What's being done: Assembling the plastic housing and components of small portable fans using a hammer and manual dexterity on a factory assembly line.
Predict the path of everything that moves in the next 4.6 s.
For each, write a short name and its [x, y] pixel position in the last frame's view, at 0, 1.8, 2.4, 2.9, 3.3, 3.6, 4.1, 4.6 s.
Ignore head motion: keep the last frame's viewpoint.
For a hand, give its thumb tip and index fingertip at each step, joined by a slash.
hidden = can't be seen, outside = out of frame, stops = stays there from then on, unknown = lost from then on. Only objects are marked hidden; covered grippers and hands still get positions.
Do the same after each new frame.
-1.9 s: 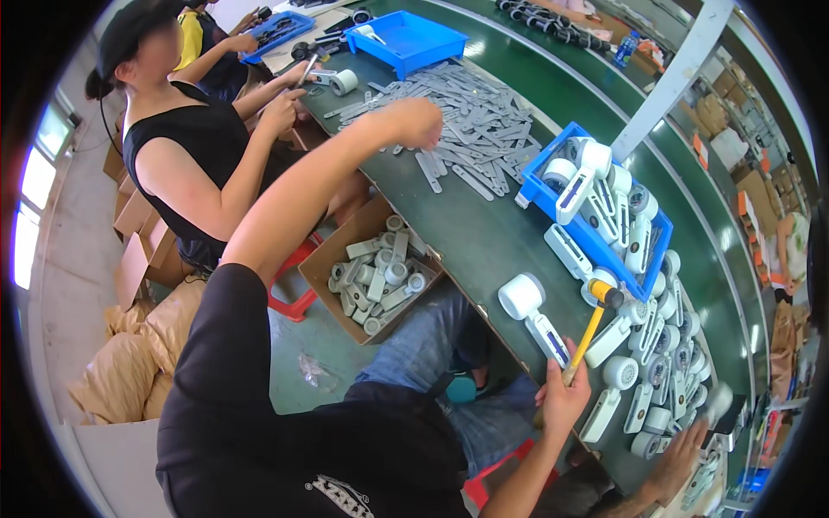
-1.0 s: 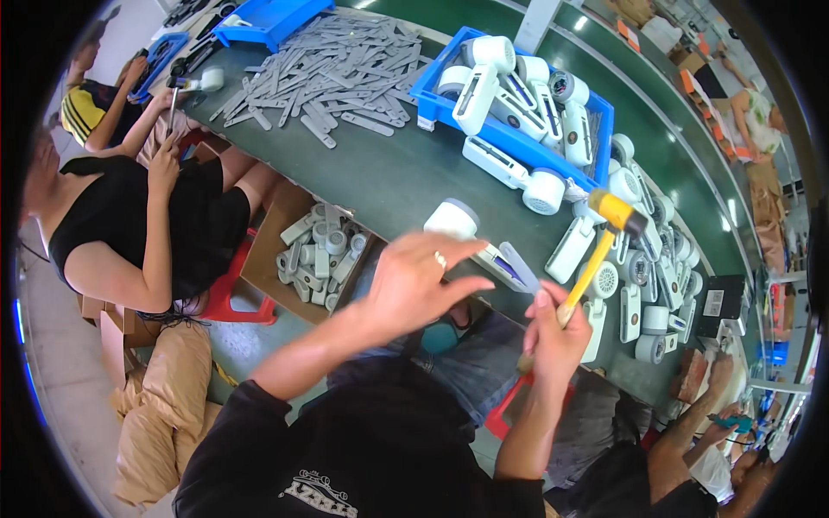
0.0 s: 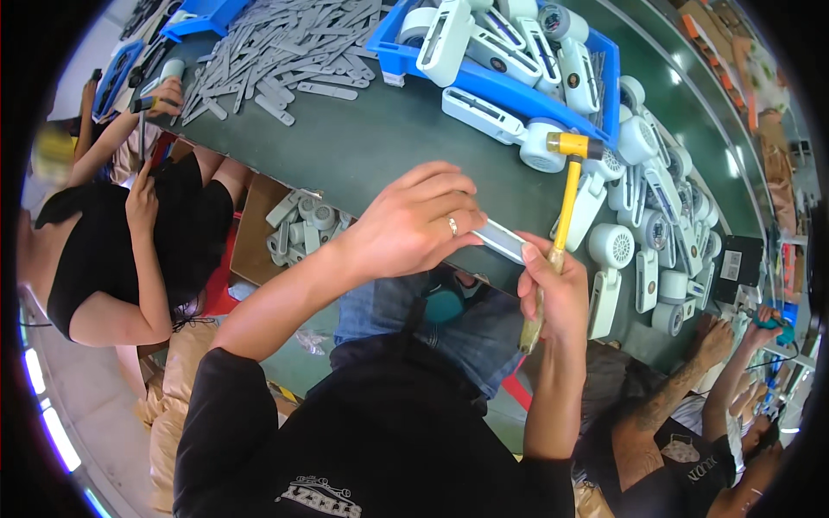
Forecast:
yellow-handled mallet: [566, 214] [582, 279] [573, 265] [534, 269] [517, 266] [541, 242] [549, 260] [563, 273]
white handheld fan: [482, 229] [486, 232] [471, 183] [478, 216] [471, 209] [480, 215] [484, 213] [487, 210]
gray plastic cover strip: [501, 240] [503, 259] [458, 206] [455, 206] [455, 200] [458, 208] [468, 210] [465, 209]
left hand: [472, 240]/[480, 221] [476, 239]/[512, 239] [456, 245]/[420, 160] [428, 217]/[439, 125] [429, 215]/[431, 126] [433, 222]/[453, 145] [439, 226]/[461, 209] [433, 226]/[458, 212]
right hand: [527, 242]/[514, 238] [532, 312]/[575, 277] [548, 321]/[556, 282] [503, 337]/[523, 288] [499, 340]/[521, 287] [523, 301]/[535, 257] [534, 323]/[551, 276] [528, 335]/[556, 287]

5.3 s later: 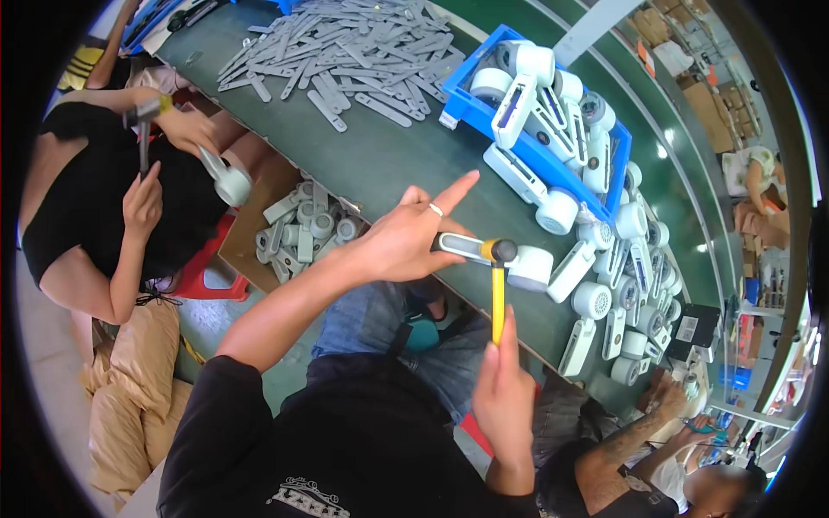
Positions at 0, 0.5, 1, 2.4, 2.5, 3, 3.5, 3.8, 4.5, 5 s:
yellow-handled mallet: [499, 302] [490, 306] [535, 318] [561, 326] [519, 312] [475, 286] [595, 356] [628, 393] [548, 288] [584, 305]
white handheld fan: [503, 258] [504, 260] [507, 262] [502, 261] [505, 262] [498, 258] [252, 240] [266, 219] [270, 234] [270, 234]
white handheld fan: [584, 324] [584, 324] [584, 324] [584, 324] [584, 324] [584, 324] [584, 324] [589, 341] [507, 283] [498, 270]
left hand: [454, 262]/[476, 176] [452, 262]/[469, 172] [457, 264]/[476, 178] [450, 262]/[479, 229] [452, 261]/[479, 195] [443, 257]/[471, 177] [235, 270]/[227, 253] [261, 250]/[253, 240] [493, 294]/[514, 260] [355, 122]/[362, 103]
right hand: [488, 356]/[512, 315] [474, 359]/[499, 313] [502, 369]/[531, 326] [523, 375]/[555, 334] [504, 365]/[534, 324] [462, 339]/[501, 300] [561, 368]/[581, 357] [596, 389]/[594, 375] [517, 317]/[529, 295] [539, 314]/[550, 289]

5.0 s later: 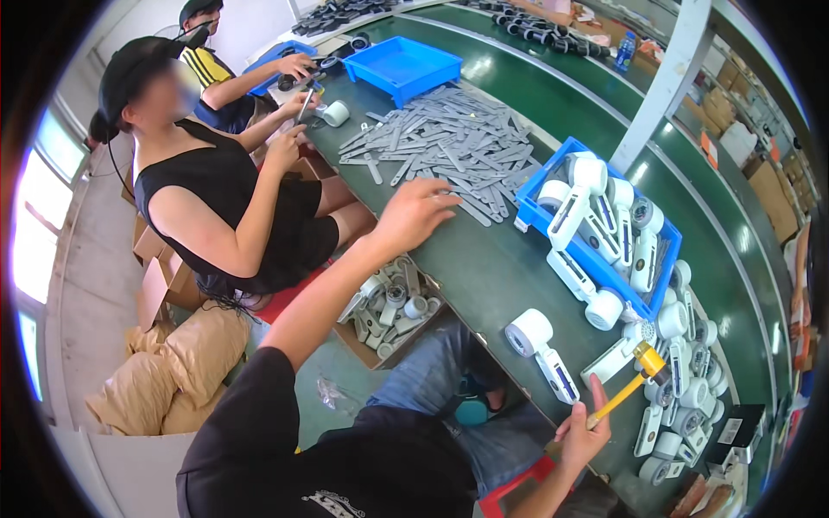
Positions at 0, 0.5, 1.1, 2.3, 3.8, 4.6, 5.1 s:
yellow-handled mallet: [620, 398] [578, 429] [609, 382] [609, 375] [578, 441] [581, 394] [561, 374]
white handheld fan: [543, 354] [543, 354] [548, 357] [544, 362] [549, 356] [551, 331] [552, 331]
gray plastic cover strip: hidden [523, 369] [558, 372] [557, 378] [568, 379] [531, 329] [530, 328]
left hand: [448, 215]/[455, 201] [501, 351]/[513, 348] [544, 373]/[570, 339] [543, 375]/[562, 362] [552, 377]/[567, 374] [506, 342]/[525, 329] [507, 335]/[526, 326]
right hand: [577, 403]/[592, 382] [540, 425]/[561, 404] [574, 393]/[575, 383] [571, 384]/[563, 380] [552, 478]/[579, 452] [552, 442]/[579, 413] [540, 422]/[567, 396]

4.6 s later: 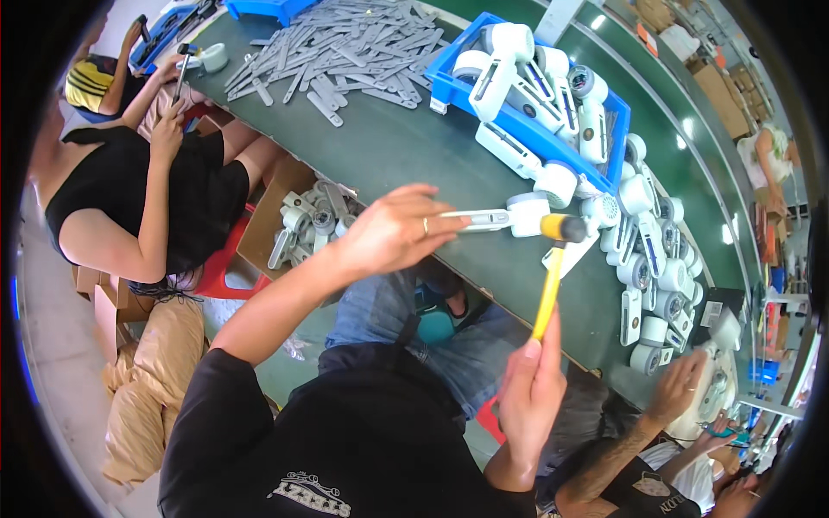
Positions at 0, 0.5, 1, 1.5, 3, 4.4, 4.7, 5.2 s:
yellow-handled mallet: [551, 285] [522, 266] [546, 291] [483, 274] [572, 270] [619, 343] [594, 264] [556, 234]
white handheld fan: [583, 234] [583, 234] [583, 234] [583, 234] [491, 234] [497, 241] [506, 235] [500, 230]
gray plastic cover strip: hidden hidden hidden hidden hidden [561, 316] [523, 259] [512, 252]
left hand: [448, 240]/[466, 221] [448, 232]/[467, 216] [442, 235]/[464, 197] [449, 239]/[431, 142] [319, 137]/[320, 122] [496, 279]/[506, 248] [494, 257]/[516, 219] [494, 256]/[509, 230]
right hand: [531, 346]/[553, 308] [511, 325]/[534, 290] [513, 352]/[540, 310] [478, 333]/[503, 284] [534, 292]/[550, 263] [564, 333]/[563, 324] [544, 278]/[541, 267] [526, 263]/[526, 251]

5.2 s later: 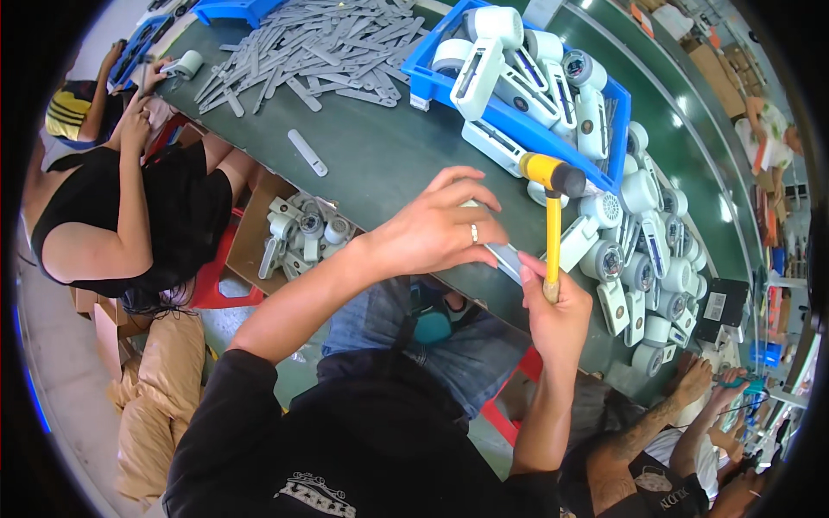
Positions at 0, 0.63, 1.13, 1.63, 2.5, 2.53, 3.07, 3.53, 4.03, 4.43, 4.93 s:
yellow-handled mallet: [553, 237] [561, 245] [562, 249] [553, 327] [571, 350] [561, 342] [542, 314] [564, 261] [574, 274] [519, 279] [515, 273]
white handheld fan: [492, 242] [479, 258] [471, 245] [474, 248] [478, 249] [479, 249] [492, 231] [466, 219] [473, 217] [496, 222] [496, 224]
gray plastic cover strip: [506, 259] [498, 270] [494, 269] [507, 271] [509, 272] [510, 272] [481, 270] [429, 237] [443, 214] [470, 218] [473, 220]
left hand: [487, 264]/[503, 237] [472, 276]/[483, 252] [474, 275]/[506, 276] [484, 272]/[501, 269] [487, 272]/[503, 269] [487, 271]/[503, 268] [461, 254]/[489, 257] [409, 259]/[432, 224] [417, 226]/[429, 208] [442, 233]/[460, 216] [448, 238]/[465, 219]
right hand: [522, 269]/[521, 255] [523, 269]/[511, 267] [518, 271]/[506, 270] [537, 372]/[546, 341] [530, 389]/[552, 351] [530, 388]/[552, 350] [526, 366]/[541, 328] [555, 310]/[564, 276] [555, 315]/[554, 290] [507, 339]/[528, 296] [498, 335]/[524, 292]

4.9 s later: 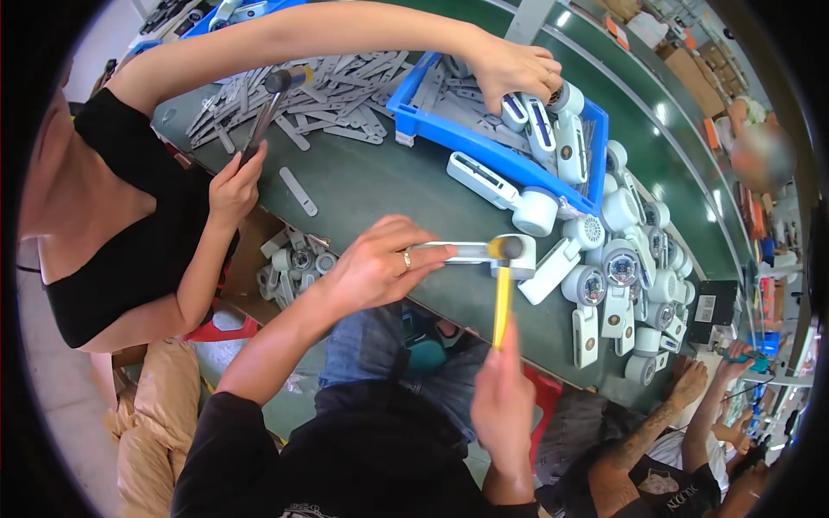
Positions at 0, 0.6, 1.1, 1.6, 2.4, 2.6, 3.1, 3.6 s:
yellow-handled mallet: [503, 299] [505, 305] [568, 289] [531, 312] [487, 300] [478, 302] [468, 299] [587, 309]
white handheld fan: [482, 254] [479, 255] [485, 248] [489, 251] [484, 253] [482, 255] [486, 256] [495, 272]
left hand: [437, 270]/[452, 251] [433, 268]/[449, 251] [436, 258]/[449, 243] [441, 261]/[454, 244] [435, 268]/[429, 176] [436, 265]/[426, 171] [436, 269]/[417, 174] [435, 271]/[442, 246]
right hand: [490, 360]/[513, 317] [494, 366]/[519, 323] [537, 355]/[566, 309] [511, 366]/[533, 326] [485, 368]/[507, 317] [482, 360]/[503, 310] [464, 360]/[489, 306] [551, 335]/[563, 312]

